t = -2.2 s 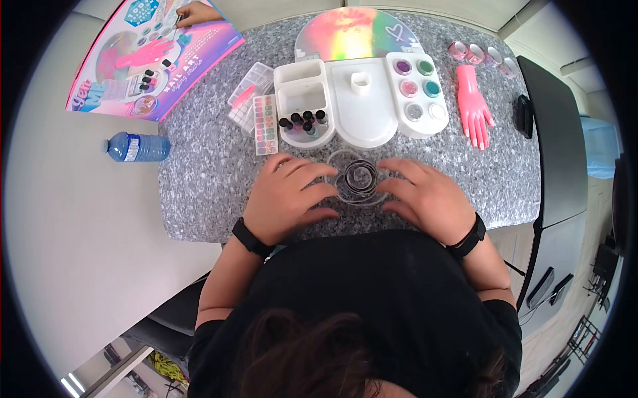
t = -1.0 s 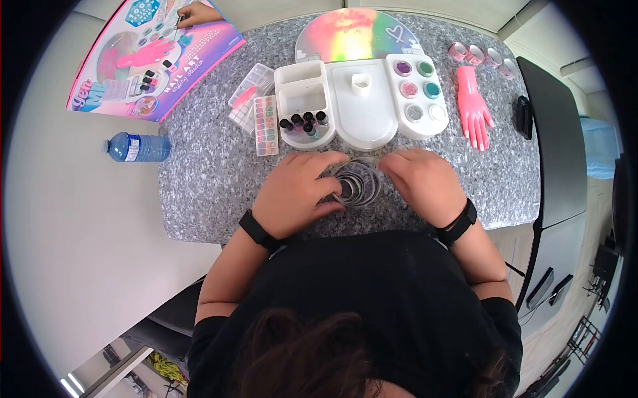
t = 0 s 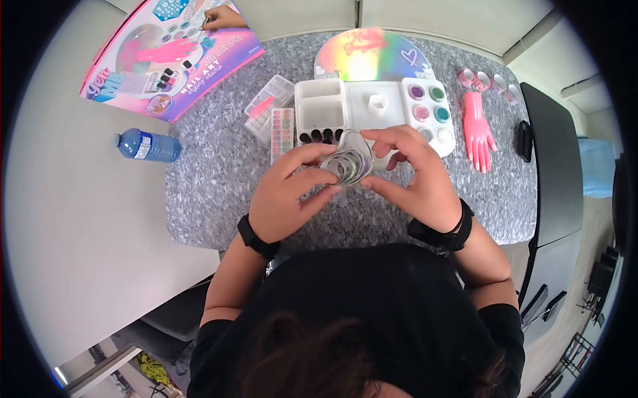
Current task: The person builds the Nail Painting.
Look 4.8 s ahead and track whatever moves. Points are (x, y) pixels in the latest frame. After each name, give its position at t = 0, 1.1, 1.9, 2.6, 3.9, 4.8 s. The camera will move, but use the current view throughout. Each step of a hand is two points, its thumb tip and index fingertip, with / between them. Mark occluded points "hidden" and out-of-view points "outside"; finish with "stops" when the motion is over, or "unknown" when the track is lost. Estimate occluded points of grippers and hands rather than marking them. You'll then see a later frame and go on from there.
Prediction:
yellow nail sticker roll: (348, 161) (327, 162) (330, 166) (349, 174) (310, 155) (311, 113)
left hand: (331, 189)/(333, 179) (335, 182)/(343, 169) (334, 185)/(336, 187) (346, 208)/(328, 199) (316, 190)/(337, 147) (294, 124)/(298, 112)
right hand: (368, 181)/(368, 130) (334, 180)/(318, 139) (376, 137)/(353, 117) (387, 153)/(394, 138) (333, 178)/(333, 166) (319, 126)/(329, 117)

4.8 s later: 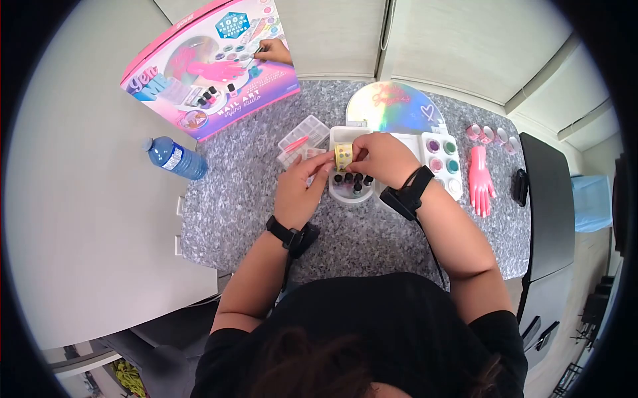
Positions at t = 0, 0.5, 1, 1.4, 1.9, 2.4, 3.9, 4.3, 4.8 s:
pink nail sticker roll: (474, 132) (474, 132) (474, 132) (473, 124) (450, 168) (405, 237) (396, 234) stops
pink nail sticker roll: (487, 134) (487, 134) (486, 137) (473, 154) (449, 182) (410, 222) hidden hidden hidden
pale pink nail sticker roll: (500, 137) (500, 137) (500, 137) (500, 137) (500, 137) (500, 137) (496, 139) (468, 191) (412, 241)
lilac nail sticker roll: (511, 145) (511, 145) (511, 145) (511, 145) (511, 145) (511, 145) hidden (489, 200) (457, 224)
left hand: (328, 164)/(331, 154) (302, 160)/(310, 154) (294, 160)/(303, 154) (281, 161)/(291, 156) (386, 235)/(397, 231) (400, 230)/(412, 212) (383, 250)/(396, 236) (381, 260)/(394, 245) (396, 254)/(408, 241)
right hand: (348, 169)/(357, 162) (391, 140)/(397, 127) (484, 137)/(486, 129) (479, 129)/(478, 124) (403, 243)/(402, 240) (415, 235)/(409, 225) (509, 144)/(505, 139) (484, 202)/(480, 198) (430, 255)/(426, 251)

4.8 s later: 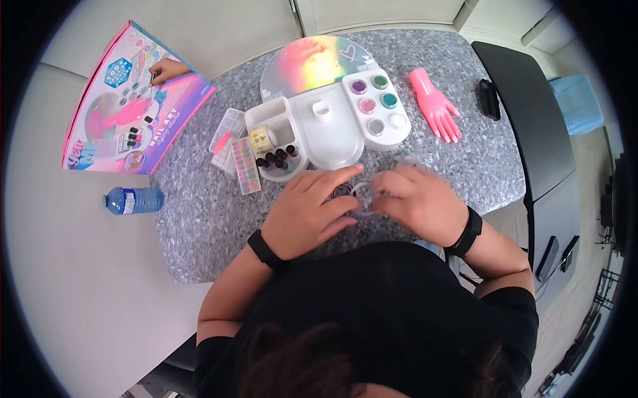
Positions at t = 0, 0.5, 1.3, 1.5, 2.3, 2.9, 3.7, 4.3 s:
pale pink nail sticker roll: (364, 198) (342, 194) hidden hidden hidden hidden hidden hidden
lilac nail sticker roll: (411, 164) (411, 164) (382, 178) (348, 203) (339, 204) (339, 203) (287, 144) (279, 134)
left hand: (347, 219)/(354, 201) (323, 209)/(320, 195) (346, 214)/(347, 195) (330, 213)/(331, 201) (313, 214)/(315, 213) (330, 220)/(325, 215) (287, 167)/(270, 149) (213, 154)/(204, 143)
right hand: (387, 209)/(380, 206) (369, 213)/(364, 206) (401, 196)/(393, 186) (379, 217)/(365, 211) (370, 220)/(361, 206) (357, 212)/(354, 202) (300, 153)/(284, 124) (293, 140)/(279, 118)

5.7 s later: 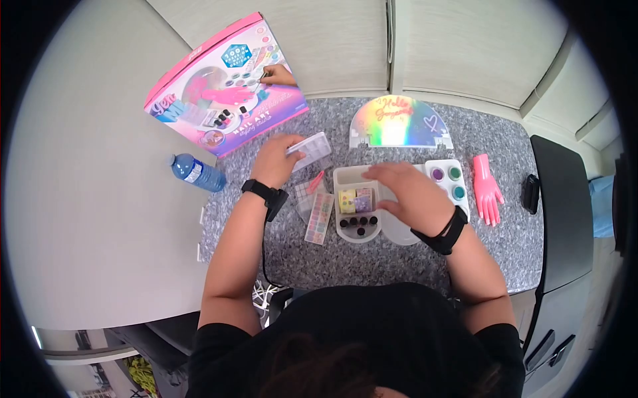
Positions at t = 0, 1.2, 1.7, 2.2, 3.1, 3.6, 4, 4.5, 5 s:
clear nail tip case: (309, 150) (350, 158) stops
clear adhesive tab sheet: (308, 192) (305, 188) (333, 168) (352, 167) hidden hidden hidden hidden hidden
translucent plastic sheet: (305, 211) (305, 211) (305, 211) (305, 211) (303, 222) (309, 196) (342, 170) hidden hidden
colorful nail sticker sheet: (319, 218) (319, 218) (319, 218) (319, 218) (319, 218) (319, 218) (319, 218) (338, 179) (351, 176)
left hand: (301, 159)/(301, 141) (298, 200)/(298, 170) (317, 179)/(302, 150) (319, 191)/(307, 176) (314, 239)/(302, 204) (313, 211)/(294, 180) (320, 230)/(316, 206) (317, 178)/(315, 175) (324, 169)/(318, 160)
right hand: (379, 203)/(366, 173) (374, 154)/(376, 127) (350, 175)/(351, 155) (370, 162)/(371, 153) (356, 180)/(358, 164) (346, 184)/(342, 173) (370, 165)/(370, 158) (343, 192)/(343, 177) (361, 172)/(366, 165)

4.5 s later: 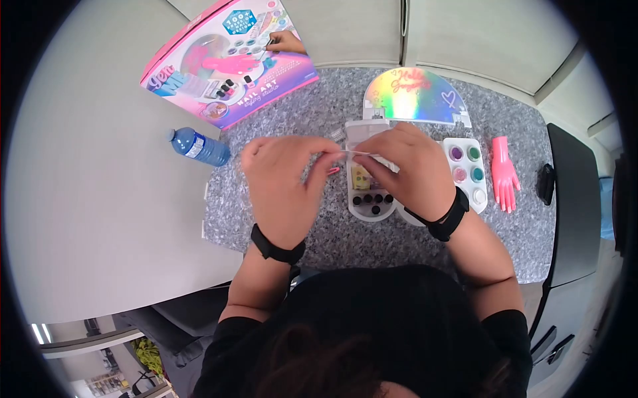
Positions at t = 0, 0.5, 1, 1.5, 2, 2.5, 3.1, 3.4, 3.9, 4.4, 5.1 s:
colorful nail sticker sheet: (357, 152) (367, 149) (371, 146) stops
pink tweezers: (333, 171) (333, 171) (333, 171) (326, 173) (348, 168) (355, 174) (395, 141) (386, 145) (413, 149) stops
small clear tweezer cap: (338, 135) (336, 136) hidden hidden hidden (338, 179) hidden hidden hidden hidden hidden
pink practice hand: (504, 175) (504, 175) (504, 175) (504, 175) (504, 175) (504, 175) (504, 175) (504, 175) (504, 175) (520, 167) (443, 157)
white nail studio base tray: (415, 181) (415, 181) (415, 181) (415, 181) (415, 181) (415, 181) (415, 181) (415, 181) (415, 181) (424, 178) (428, 169)
left hand: (330, 151)/(328, 147) (335, 141)/(328, 131) (312, 149)/(310, 147) (319, 180)/(316, 176) (327, 181)/(323, 173) (330, 182)/(325, 173) (335, 181)/(332, 157) (333, 176)/(331, 157) (345, 190)/(337, 160) (361, 221)/(357, 154) (381, 218)/(366, 153)
right hand: (359, 166)/(359, 150) (377, 145)/(382, 138) (377, 144)/(386, 123) (371, 156)/(373, 140) (358, 182)/(355, 165) (369, 185)/(369, 171) (400, 144)/(402, 137) (391, 145)/(395, 136) (446, 146)/(448, 129) (516, 180)/(528, 151) (436, 179)/(453, 145)

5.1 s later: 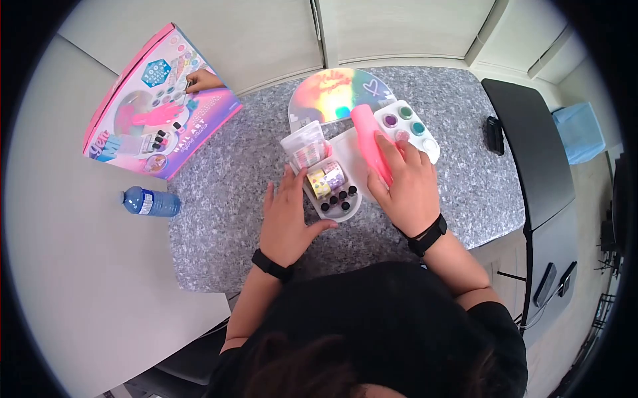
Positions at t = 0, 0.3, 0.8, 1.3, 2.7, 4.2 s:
pink practice hand: (374, 146) (365, 148) (359, 155) stops
white nail studio base tray: (364, 162) (363, 161) (358, 159) (358, 159) (358, 159) (343, 131)
holographic semicircle backdrop: (339, 96) (339, 96) (339, 96) (340, 93) (350, 105) (335, 77)
left hand: (333, 222)/(300, 166) (327, 220)/(299, 161) (282, 183)/(262, 146) (252, 106)/(281, 111) (270, 124)/(279, 119) (260, 142)/(264, 131)
right hand: (373, 170)/(381, 132) (363, 174)/(371, 137) (398, 115)/(398, 92) (421, 74)/(403, 88) (412, 105)/(403, 106) (428, 112)/(411, 111)

